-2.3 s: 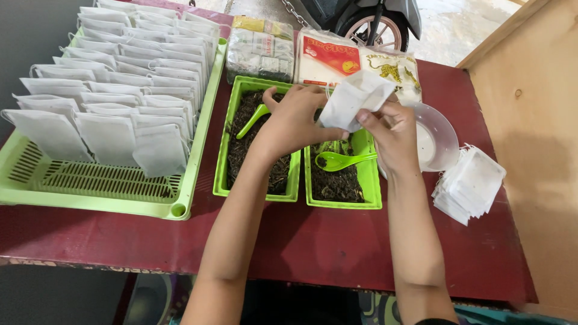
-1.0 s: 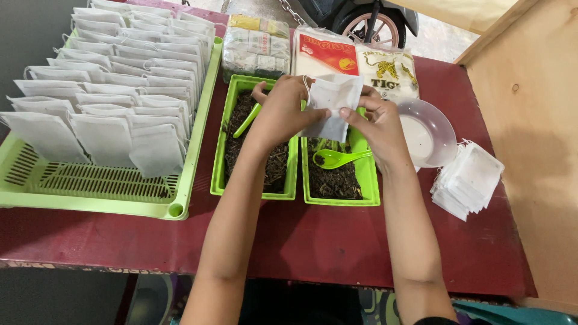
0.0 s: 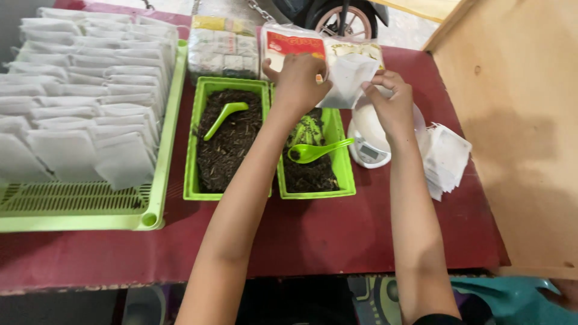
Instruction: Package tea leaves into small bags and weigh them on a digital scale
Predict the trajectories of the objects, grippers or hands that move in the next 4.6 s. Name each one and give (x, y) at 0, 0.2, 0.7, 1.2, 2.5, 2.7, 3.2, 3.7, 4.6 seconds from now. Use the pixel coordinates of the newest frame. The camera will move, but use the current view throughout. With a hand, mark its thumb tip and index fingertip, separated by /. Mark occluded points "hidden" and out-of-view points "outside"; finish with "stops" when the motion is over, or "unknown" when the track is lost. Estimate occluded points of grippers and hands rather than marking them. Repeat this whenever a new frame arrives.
white drawstring tea bag: (349, 81) (379, 80) (399, 97) (398, 98) (402, 91) (379, 77) (246, 60) (86, 109) (73, 167)
left hand: (324, 82)/(320, 86) (357, 80)/(356, 81) (383, 89)/(382, 89) (373, 75)/(370, 73) (385, 80)/(385, 78) (361, 67)/(359, 66) (220, 50)/(218, 50) (23, 107)/(20, 105) (12, 159)/(7, 155)
right hand: (364, 83)/(365, 82) (396, 84)/(396, 81) (416, 102)/(418, 100) (431, 99)/(432, 94) (420, 90)/(425, 92) (400, 78)/(404, 77) (265, 58)/(272, 60) (94, 101)/(111, 101) (79, 159)/(90, 155)

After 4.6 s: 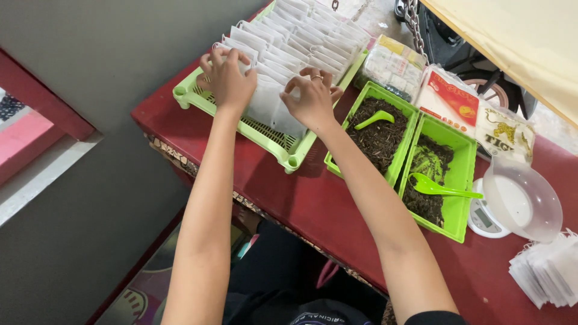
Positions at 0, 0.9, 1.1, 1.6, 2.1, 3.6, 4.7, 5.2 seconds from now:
white drawstring tea bag: (560, 267) (560, 267) (560, 267) (560, 267) (565, 261) (487, 102) (477, 138) (478, 138)
left hand: (246, 73)/(246, 69) (442, 101)/(433, 104) (499, 133)/(491, 134) (567, 210)/(561, 203) (573, 236)/(572, 234) (480, 93)/(469, 92) (478, 124)/(476, 118) (477, 127)/(470, 125)
right hand: (281, 94)/(286, 95) (462, 120)/(459, 118) (514, 148)/(514, 145) outside (568, 247)/(573, 243) (518, 113)/(528, 98) (488, 127)/(498, 129) (481, 129)/(492, 130)

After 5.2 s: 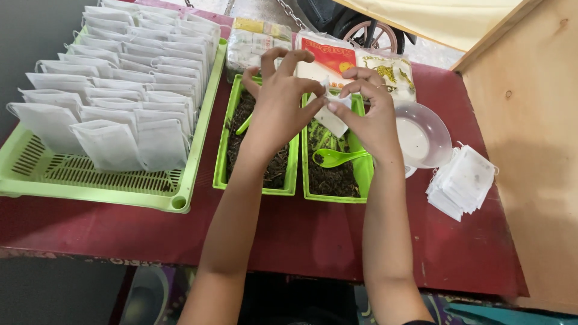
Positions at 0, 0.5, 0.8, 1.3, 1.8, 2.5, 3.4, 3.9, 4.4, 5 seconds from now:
white drawstring tea bag: (332, 112) (317, 122) (318, 120) (324, 121) (320, 114) (334, 91) (342, 107) (324, 109) (311, 105) (313, 107)
green plastic spoon: (339, 157) (339, 157) (339, 157) (339, 157) (339, 157) (339, 157) (339, 157) (339, 157) (338, 157) (329, 145)
left hand: (327, 102)/(321, 101) (320, 104)/(310, 112) (311, 107)/(304, 108) (326, 117)/(313, 101) (315, 101)/(310, 100) (326, 99)/(310, 102) (312, 145)/(300, 133) (305, 133)/(304, 114) (283, 119)/(285, 114) (285, 118)/(287, 109)
right hand: (330, 102)/(340, 100) (327, 111)/(321, 101) (335, 102)/(334, 98) (339, 101)/(335, 96) (329, 112)/(333, 86) (338, 105)/(338, 93) (364, 96)/(366, 92) (338, 116)/(341, 94) (359, 162)/(358, 156) (336, 140)/(337, 137)

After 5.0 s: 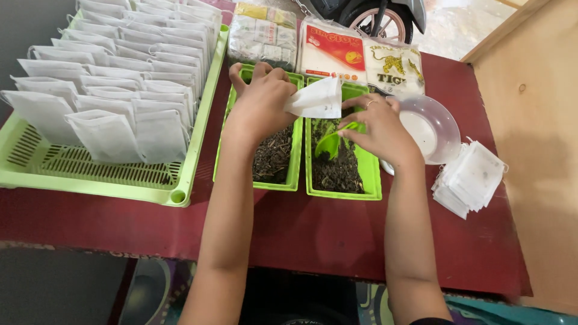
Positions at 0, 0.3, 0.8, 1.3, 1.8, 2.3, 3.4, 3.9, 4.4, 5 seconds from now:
white drawstring tea bag: (318, 99) (319, 100) (319, 106) (304, 112) (311, 117) (329, 105) (319, 93) (329, 94) (343, 102) (347, 99)
green plastic spoon: (334, 140) (338, 120) (340, 146) (365, 118) (373, 104) (368, 93) (340, 136) (342, 154) stops
left hand: (289, 111)/(291, 101) (289, 111)/(293, 102) (289, 115)/(292, 108) (270, 115)/(271, 116) (281, 124)/(282, 122) (317, 126)/(308, 112) (308, 117)/(297, 103) (315, 117)/(306, 104) (322, 127)/(316, 108) (339, 124)/(335, 110)
right hand: (341, 135)/(343, 132) (352, 108)/(356, 107) (343, 132)/(345, 133) (386, 101)/(385, 107) (406, 89)/(403, 97) (388, 99)/(387, 89) (352, 121)/(358, 123) (352, 121)/(357, 114) (365, 100)/(370, 108) (335, 125)/(341, 108)

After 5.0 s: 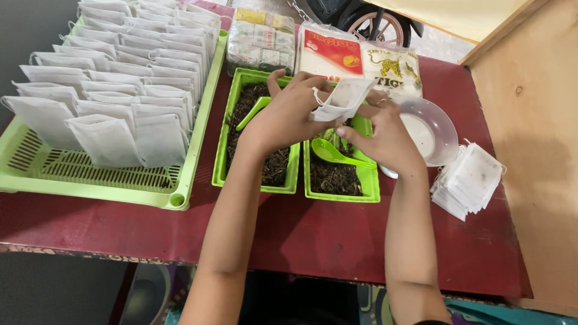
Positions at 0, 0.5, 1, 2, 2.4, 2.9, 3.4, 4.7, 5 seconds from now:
white drawstring tea bag: (343, 101) (349, 95) (351, 100) (346, 117) (349, 117) (336, 133) (342, 120) (335, 122) (335, 128)
left hand: (336, 127)/(332, 112) (326, 123)/(320, 114) (331, 131)/(325, 112) (331, 138)/(320, 125) (336, 118)/(335, 108) (333, 126)/(333, 119) (345, 121)/(350, 103) (349, 115)/(339, 102) (348, 108)/(337, 109)
right hand: (332, 128)/(338, 110) (340, 123)/(336, 113) (345, 124)/(338, 118) (357, 110)/(357, 105) (359, 111)/(351, 105) (352, 120)/(343, 109) (350, 111)/(356, 103) (353, 109)/(354, 105) (354, 111)/(353, 107)

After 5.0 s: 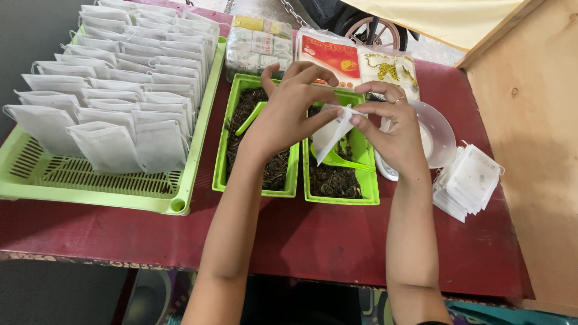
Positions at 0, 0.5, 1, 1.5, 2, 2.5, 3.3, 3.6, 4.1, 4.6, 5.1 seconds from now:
white drawstring tea bag: (332, 132) (343, 117) (330, 107) (327, 105) (326, 105) (328, 108) (308, 117) (320, 117) (320, 107) (321, 103) (320, 102)
green plastic spoon: (339, 159) (339, 159) (339, 159) (336, 155) (336, 127) (336, 153) (374, 108) (369, 96) (380, 83) (347, 144) (351, 145)
left hand: (344, 113)/(334, 114) (325, 139)/(328, 115) (312, 127)/(304, 106) (310, 124)/(299, 107) (309, 124)/(298, 106) (310, 126)/(301, 108) (288, 138)/(275, 123) (299, 144)/(288, 134) (305, 135)/(290, 124) (306, 125)/(292, 113) (305, 126)/(290, 115)
right hand: (351, 115)/(350, 112) (373, 114)/(373, 105) (357, 169)/(358, 154) (353, 164)/(360, 158) (354, 117)/(358, 113) (344, 147)/(349, 139) (408, 100)/(410, 99) (400, 91)/(399, 92) (412, 85)/(414, 83) (353, 138)/(353, 136) (363, 133)/(366, 132)

